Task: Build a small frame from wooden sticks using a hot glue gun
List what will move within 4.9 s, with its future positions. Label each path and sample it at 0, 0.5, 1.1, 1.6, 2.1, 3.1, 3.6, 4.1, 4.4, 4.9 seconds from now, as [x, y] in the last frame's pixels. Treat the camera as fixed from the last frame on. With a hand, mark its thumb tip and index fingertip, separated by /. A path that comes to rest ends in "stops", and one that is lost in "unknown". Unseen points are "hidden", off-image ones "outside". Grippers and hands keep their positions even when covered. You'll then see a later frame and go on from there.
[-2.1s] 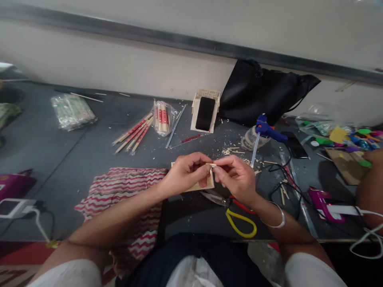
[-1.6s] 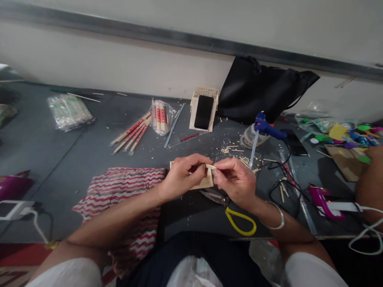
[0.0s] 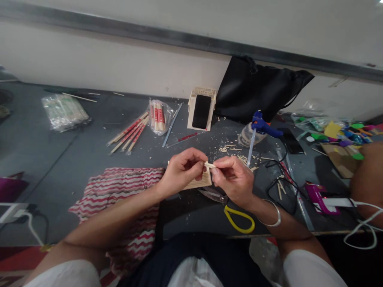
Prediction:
short wooden stick piece: [209, 165] [208, 165] [207, 167] [207, 168] [209, 160] [211, 162] [209, 158] [209, 156] [208, 158] [217, 152]
left hand: [206, 164]/[205, 162] [215, 167]/[206, 164] [202, 166]/[206, 167] [200, 162]/[206, 163] [203, 148]/[202, 157] [213, 167]/[208, 162] [211, 161]/[205, 158] [203, 147]/[196, 153] [196, 143]/[192, 147] [187, 140]/[191, 142]
right hand: [213, 169]/[215, 169] [209, 171]/[211, 174] [208, 172]/[209, 176] [210, 170]/[211, 175] [211, 165]/[213, 168] [216, 162]/[209, 163] [211, 161]/[210, 159] [214, 160]/[212, 159] [213, 161]/[211, 161] [222, 155]/[220, 155]

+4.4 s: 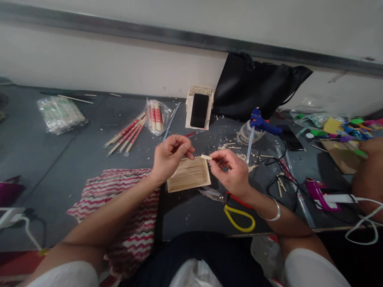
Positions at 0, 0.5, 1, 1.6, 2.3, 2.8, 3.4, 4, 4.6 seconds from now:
short wooden stick piece: [206, 157] [215, 150] [206, 159] [201, 156] [191, 143] [195, 145] [200, 151] stops
blue hot glue gun: [260, 122] [260, 122] [260, 122] [259, 121] [292, 119] [243, 153] [237, 159] stops
left hand: [194, 142]/[190, 147] [184, 140]/[188, 141] [206, 161]/[209, 158] [206, 159]/[202, 157] [198, 146]/[192, 143] [198, 147]/[192, 145] [202, 152]/[197, 152] stops
right hand: [211, 160]/[209, 160] [220, 153]/[218, 154] [211, 161]/[206, 161] [264, 136]/[267, 116] [279, 126]/[278, 124] [233, 159]/[227, 164] [231, 168]/[228, 175] [230, 170]/[230, 175] [229, 170]/[231, 177]

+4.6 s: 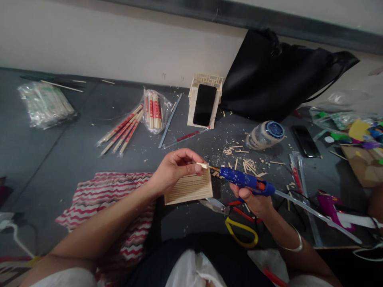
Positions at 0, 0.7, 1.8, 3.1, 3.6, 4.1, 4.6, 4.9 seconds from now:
short wooden stick piece: [203, 166] [203, 165] [186, 145] [188, 146] [188, 146] [188, 147] [188, 146] [185, 144]
blue hot glue gun: [248, 182] [247, 183] [239, 175] [238, 174] [238, 174] [238, 175] [239, 175] [242, 177]
left hand: [206, 168]/[200, 163] [205, 167]/[200, 164] [188, 148]/[184, 144] [190, 149]/[186, 145] [190, 149]/[186, 145] [190, 149]/[186, 146] [189, 149]/[186, 146] [187, 147]/[184, 143]
right hand: [238, 193]/[238, 194] [236, 193]/[237, 195] [225, 181]/[236, 188] [223, 180]/[238, 188] [222, 180]/[238, 188] [222, 180]/[238, 189] [224, 180]/[237, 189] [226, 183]/[233, 189]

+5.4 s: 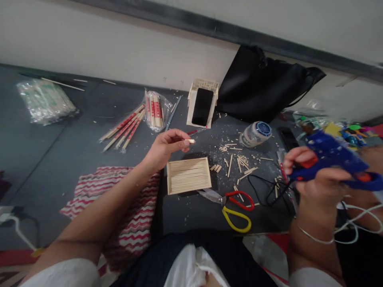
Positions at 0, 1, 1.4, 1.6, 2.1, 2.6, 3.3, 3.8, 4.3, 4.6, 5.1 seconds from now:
short wooden stick piece: [191, 141] [196, 153] [201, 163] [204, 164] [208, 160] [211, 157] [210, 162] stops
blue hot glue gun: [332, 158] [265, 127] stops
left hand: [192, 144]/[189, 141] [197, 155]/[197, 154] [198, 164]/[204, 162] [201, 167]/[210, 161] [202, 166]/[221, 142] [197, 164]/[202, 159] [197, 165]/[200, 167] [200, 171]/[202, 172] [202, 172]/[203, 173] stops
right hand: [341, 172]/[295, 162] [263, 133]/[266, 127] [212, 175]/[207, 168] [204, 173]/[203, 168] [206, 169]/[204, 170] [214, 157]/[212, 158] [214, 166]/[210, 163] [213, 170]/[210, 164] stops

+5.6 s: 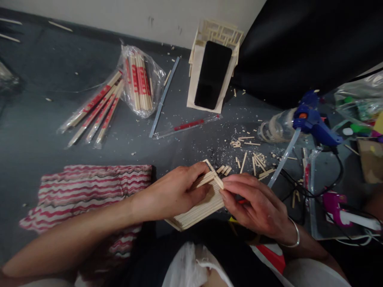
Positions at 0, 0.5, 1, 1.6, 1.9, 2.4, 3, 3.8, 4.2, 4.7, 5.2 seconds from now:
wooden stick tray frame: [191, 196] [191, 195] [192, 197] [192, 197] [192, 197] [192, 197] [192, 197] [193, 199] [201, 201] stops
left hand: [207, 187]/[208, 186] [207, 186]/[207, 186] [207, 188]/[209, 188] [205, 190]/[208, 189] [206, 189]/[208, 190] [205, 189]/[209, 188] [205, 189]/[208, 188] [212, 181]/[208, 180] [221, 187]/[210, 183] [218, 192]/[211, 188] [216, 190]/[212, 191]
right hand: [224, 190]/[222, 187] [219, 192]/[223, 181] [221, 187]/[219, 186] [222, 186]/[220, 187] [222, 186]/[220, 186] [222, 186]/[220, 187] [221, 187]/[220, 187] [225, 183]/[225, 177] [226, 184]/[222, 180] [224, 189]/[220, 185] [224, 188]/[221, 186]

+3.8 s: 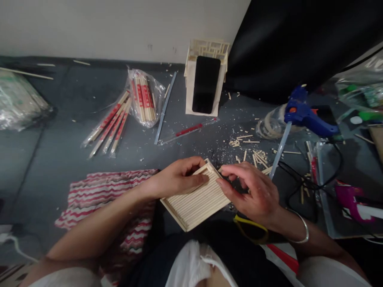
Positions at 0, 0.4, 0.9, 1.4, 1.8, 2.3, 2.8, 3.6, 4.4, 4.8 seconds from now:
short wooden stick piece: [217, 175] [217, 173] [217, 178] [219, 182] [219, 182] [219, 182] [219, 182] [218, 182] [202, 156] [206, 166]
wooden stick tray frame: [196, 196] [204, 199] [205, 199] [201, 199] [200, 198] [200, 198] [199, 198] [199, 198] [212, 189] [223, 191]
left hand: [211, 177]/[208, 177] [218, 182]/[210, 180] [217, 187]/[211, 185] [215, 186]/[212, 187] [214, 187]/[212, 187] [213, 186]/[213, 187] [213, 186]/[212, 187] [213, 187]/[213, 187] [215, 171]/[207, 164] [223, 188]/[217, 172]
right hand: [221, 177]/[220, 172] [222, 178]/[218, 174] [220, 183]/[216, 179] [221, 182]/[217, 180] [220, 181]/[215, 181] [221, 180]/[215, 181] [221, 181]/[216, 181] [220, 180]/[215, 180] [226, 170]/[222, 162] [229, 168]/[225, 165]

